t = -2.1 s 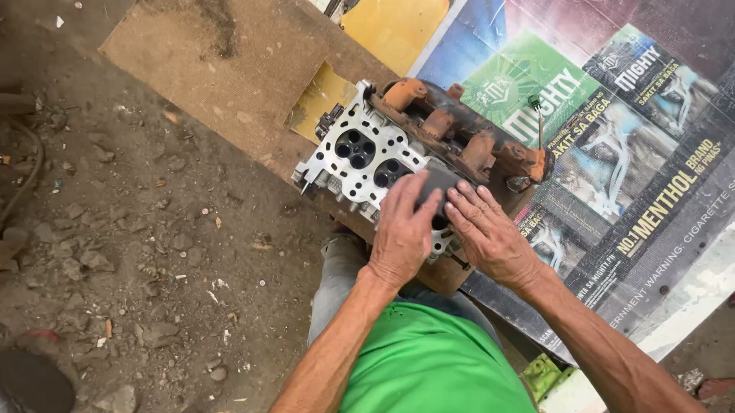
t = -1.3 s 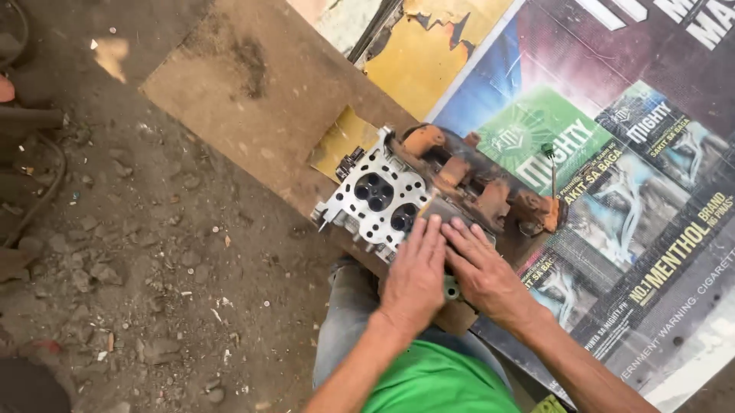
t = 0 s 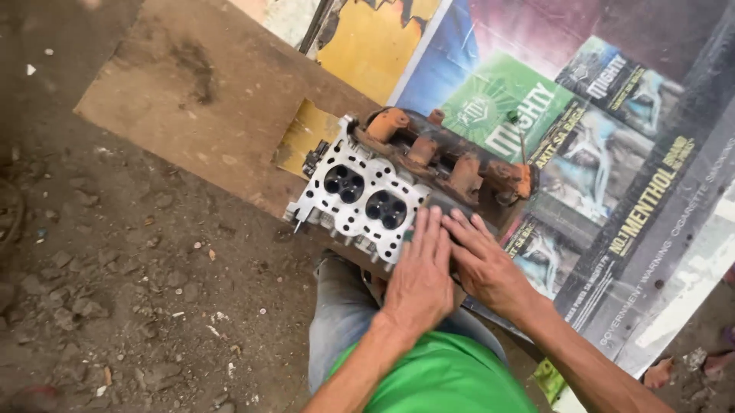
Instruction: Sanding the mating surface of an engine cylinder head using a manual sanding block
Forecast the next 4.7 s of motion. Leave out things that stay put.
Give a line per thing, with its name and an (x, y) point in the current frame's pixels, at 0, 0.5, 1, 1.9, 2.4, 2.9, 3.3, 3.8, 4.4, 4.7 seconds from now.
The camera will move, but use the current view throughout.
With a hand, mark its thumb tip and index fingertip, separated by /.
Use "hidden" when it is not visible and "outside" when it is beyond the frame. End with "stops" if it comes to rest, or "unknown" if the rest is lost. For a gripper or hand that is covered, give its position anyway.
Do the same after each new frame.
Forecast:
dark gray sanding block: (450, 223) (407, 198) (373, 178) (345, 162) (325, 161) (350, 184) (333, 166) (380, 201) (451, 235) (450, 228)
left hand: (440, 270)/(443, 227) (398, 240)/(397, 195) (367, 220)/(363, 176) (337, 199)/(341, 159) (324, 195)/(325, 155) (346, 219)/(345, 178) (333, 202)/(334, 167) (370, 236)/(374, 199) (438, 280)/(451, 239) (435, 273)/(450, 233)
right hand: (456, 256)/(438, 236) (411, 225)/(396, 209) (377, 208)/(357, 189) (353, 185)/(336, 169) (335, 195)/(317, 176) (355, 221)/(338, 197) (342, 208)/(326, 183) (386, 237)/(368, 218) (459, 270)/(442, 249) (469, 258)/(445, 238)

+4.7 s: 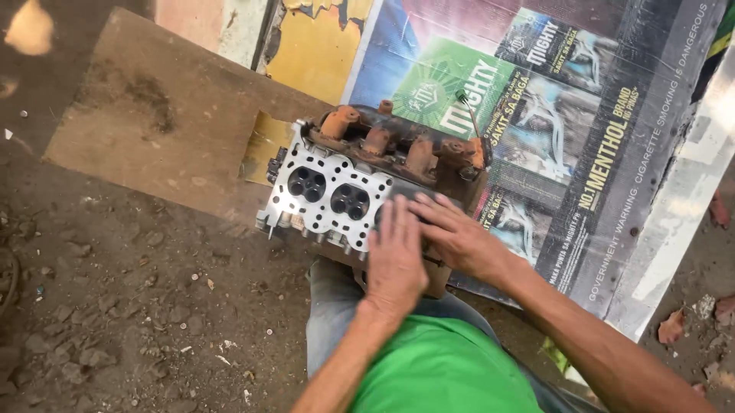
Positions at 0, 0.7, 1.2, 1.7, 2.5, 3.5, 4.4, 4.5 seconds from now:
dark gray sanding block: (411, 210) (378, 186) (384, 197) (416, 218) (411, 242) (394, 246) (397, 253) (386, 266)
left hand: (405, 257)/(412, 215) (370, 229)/(375, 187) (379, 244)/(384, 201) (414, 266)/(418, 222) (389, 290)/(405, 251) (360, 257)/(384, 236) (357, 261)/(391, 235) (341, 275)/(380, 252)
right hand: (434, 236)/(405, 220) (393, 213)/(376, 199) (402, 223)/(385, 212) (431, 246)/(418, 237) (408, 281)/(398, 263) (370, 274)/(391, 248) (365, 276)/(393, 247) (356, 286)/(383, 263)

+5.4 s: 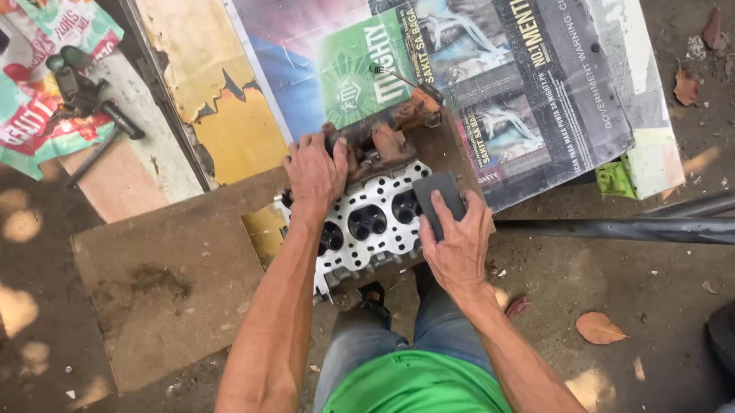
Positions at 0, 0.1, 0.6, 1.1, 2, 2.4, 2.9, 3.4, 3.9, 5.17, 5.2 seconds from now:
dark gray sanding block: (441, 204) (444, 211) (420, 169) (428, 175) (431, 214) (434, 220) (433, 184) (433, 208) (421, 172) (435, 217) (436, 218)
left hand: (345, 141)/(327, 139) (344, 140)/(327, 140) (366, 168)/(348, 143) (377, 160)/(350, 154) (376, 155)/(350, 149) (378, 157)/(352, 152) (377, 159)/(353, 152) (375, 153)/(351, 148) stops
right hand: (422, 214)/(431, 192) (423, 224)/(433, 200) (398, 180)/(411, 157) (409, 187)/(417, 163) (412, 229)/(423, 206) (415, 234)/(425, 210) (412, 197)/(425, 173) (416, 224)/(426, 197) (403, 183)/(411, 161) (424, 228)/(424, 197) (425, 240)/(426, 209)

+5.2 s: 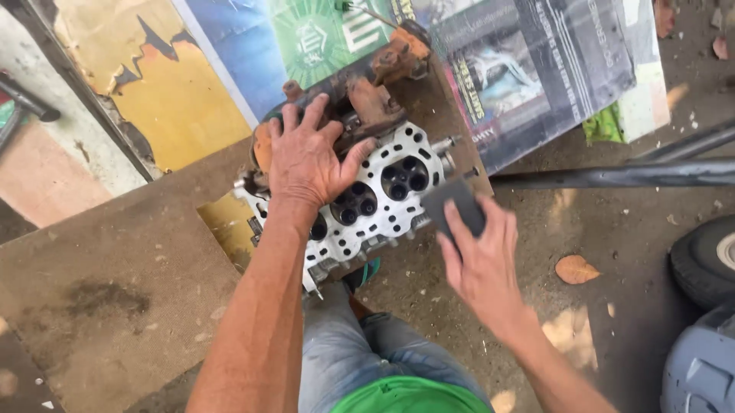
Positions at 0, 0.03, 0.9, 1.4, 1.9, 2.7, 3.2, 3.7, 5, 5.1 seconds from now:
dark gray sanding block: (455, 213) (456, 213) (451, 208) (478, 183) (569, 220) (450, 239) (416, 235) (446, 233) (343, 255) (347, 259)
left hand: (371, 139)/(336, 131) (371, 138)/(336, 130) (371, 131)/(335, 125) (376, 141)/(348, 132) (588, 267)/(570, 237) (420, 268)/(396, 240) (386, 261)/(376, 253) (428, 271)/(410, 255) (337, 276)/(327, 278) (337, 280)/(328, 275)
right hand: (439, 224)/(442, 191) (442, 238)/(445, 205) (429, 229)/(436, 196) (475, 221)/(484, 168) (544, 237)/(540, 190) (460, 246)/(440, 227) (445, 254)/(421, 231) (468, 253)/(445, 231) (368, 265)/(344, 259) (370, 275)/(347, 265)

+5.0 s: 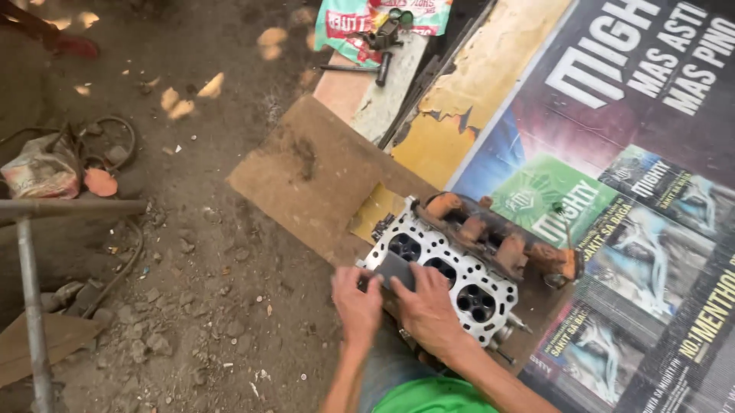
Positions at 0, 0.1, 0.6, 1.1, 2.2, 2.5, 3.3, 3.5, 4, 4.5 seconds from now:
dark gray sanding block: (399, 279) (398, 283) (392, 263) (396, 269) (402, 253) (428, 279) (437, 286) (407, 256) (428, 275) (449, 279)
left hand: (380, 283)/(376, 276) (377, 286)/(379, 276) (386, 290)/(389, 273) (392, 294)/(394, 280) (393, 270)/(392, 253) (417, 300)/(419, 277) (424, 303)/(424, 282) (391, 270)/(396, 252) (419, 303)/(422, 276) (435, 315)/(442, 285)
right hand: (400, 302)/(397, 279) (394, 307)/(395, 283) (389, 296)/(385, 272) (404, 302)/(393, 278) (397, 271)/(391, 256) (425, 294)/(417, 280) (428, 302)/(423, 286) (398, 275)/(396, 260) (423, 297)/(421, 283) (448, 305)/(443, 289)

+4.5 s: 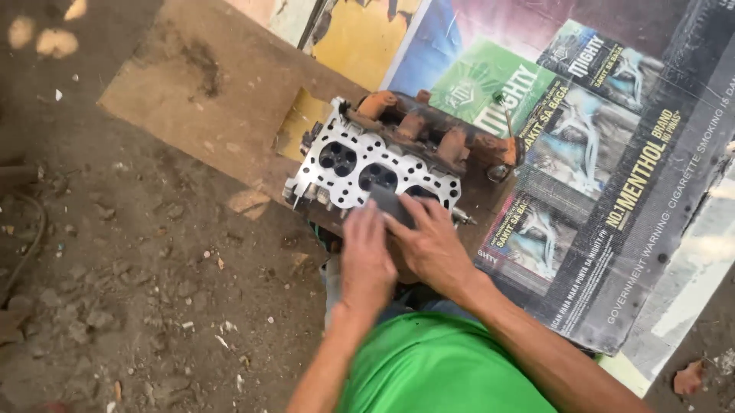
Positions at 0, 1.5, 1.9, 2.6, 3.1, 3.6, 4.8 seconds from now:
dark gray sanding block: (393, 210) (374, 183) (352, 206) (346, 184) (334, 193) (320, 224) (299, 170)
left hand: (384, 248)/(387, 217) (353, 231)/(358, 191) (333, 233)/(344, 201) (308, 191)/(344, 169) (334, 179)/(351, 153) (315, 201)/(331, 191) (295, 161)/(295, 158)
right hand: (395, 236)/(388, 220) (375, 214)/(367, 192) (339, 231)/(348, 200) (321, 199)/(343, 182) (297, 219)/(332, 200) (329, 241)/(339, 237) (269, 187)/(290, 161)

